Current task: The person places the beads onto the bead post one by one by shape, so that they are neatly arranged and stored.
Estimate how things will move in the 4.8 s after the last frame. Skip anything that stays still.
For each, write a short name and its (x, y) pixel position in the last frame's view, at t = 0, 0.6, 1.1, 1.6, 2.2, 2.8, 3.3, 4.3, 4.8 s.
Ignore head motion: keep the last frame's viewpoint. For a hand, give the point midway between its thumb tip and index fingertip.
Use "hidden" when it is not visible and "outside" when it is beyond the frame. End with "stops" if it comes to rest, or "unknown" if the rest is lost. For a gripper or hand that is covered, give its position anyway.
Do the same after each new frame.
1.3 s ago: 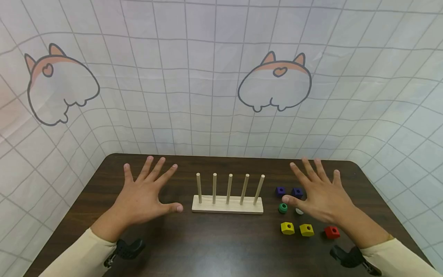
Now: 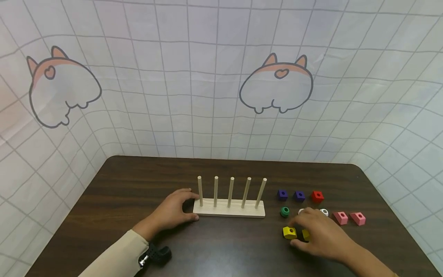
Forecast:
yellow wooden block bead: (289, 232) (288, 231) (287, 207) (285, 193) (277, 182) (270, 177) (258, 174) (237, 173) (228, 174)
right hand: (286, 232) (287, 228) (286, 206) (285, 192) (278, 181) (271, 176) (259, 173) (239, 173) (230, 173)

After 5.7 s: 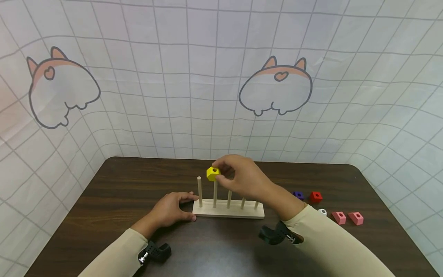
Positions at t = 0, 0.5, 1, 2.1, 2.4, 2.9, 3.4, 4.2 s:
yellow wooden block bead: (213, 174) (204, 173) (199, 174) (199, 183) (199, 185) (200, 194) (200, 202) (201, 204)
right hand: (215, 172) (206, 171) (201, 173) (201, 178) (204, 176) (203, 189) (204, 196) (206, 194)

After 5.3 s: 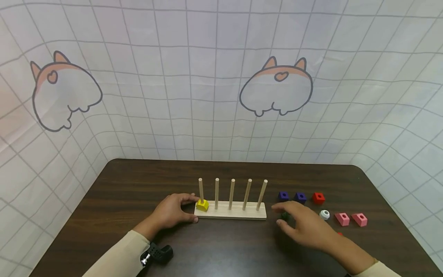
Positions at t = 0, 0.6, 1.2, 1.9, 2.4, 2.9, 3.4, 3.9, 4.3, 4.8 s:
yellow wooden block bead: (311, 236) (311, 236) (310, 235) (299, 212) (290, 195) (283, 183) (270, 178) (256, 173) (244, 174) (232, 172)
right hand: (271, 213) (300, 226) (303, 232) (295, 211) (287, 193) (281, 182) (268, 177) (254, 173) (243, 173) (231, 171)

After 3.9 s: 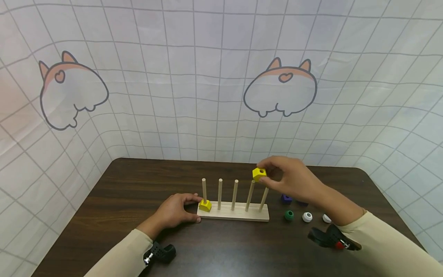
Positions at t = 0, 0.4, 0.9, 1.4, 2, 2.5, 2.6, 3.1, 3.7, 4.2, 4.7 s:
yellow wooden block bead: (259, 174) (248, 175) (235, 172) (226, 172) (215, 178) (207, 177) (205, 178) (204, 182) (205, 187) (205, 192) (206, 199)
right hand: (257, 174) (246, 173) (234, 171) (225, 171) (214, 176) (207, 176) (205, 176) (202, 180) (204, 183) (209, 182) (208, 192)

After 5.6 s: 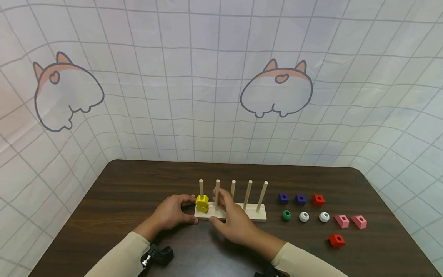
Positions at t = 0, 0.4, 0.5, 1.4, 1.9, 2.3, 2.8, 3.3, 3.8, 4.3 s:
red wooden cube bead: (336, 241) (336, 241) (336, 241) (336, 241) (336, 241) (336, 241) (324, 235) (300, 217) (288, 197) (285, 183)
right hand: (213, 199) (226, 206) (231, 207) (302, 217) (325, 230) (333, 239) (321, 234) (299, 216) (289, 197) (285, 183)

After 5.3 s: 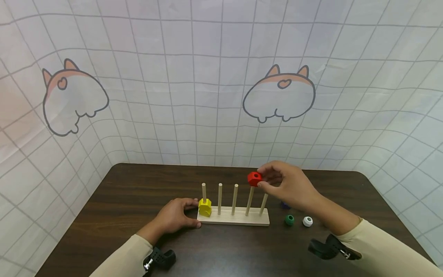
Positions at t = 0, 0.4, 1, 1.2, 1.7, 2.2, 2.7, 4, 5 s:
red wooden cube bead: (255, 178) (239, 178) (225, 179) (221, 178) (211, 178) (208, 178) (203, 182) (204, 195) (204, 198)
right hand: (257, 179) (242, 178) (228, 178) (224, 178) (215, 177) (211, 177) (206, 180) (210, 186) (222, 202)

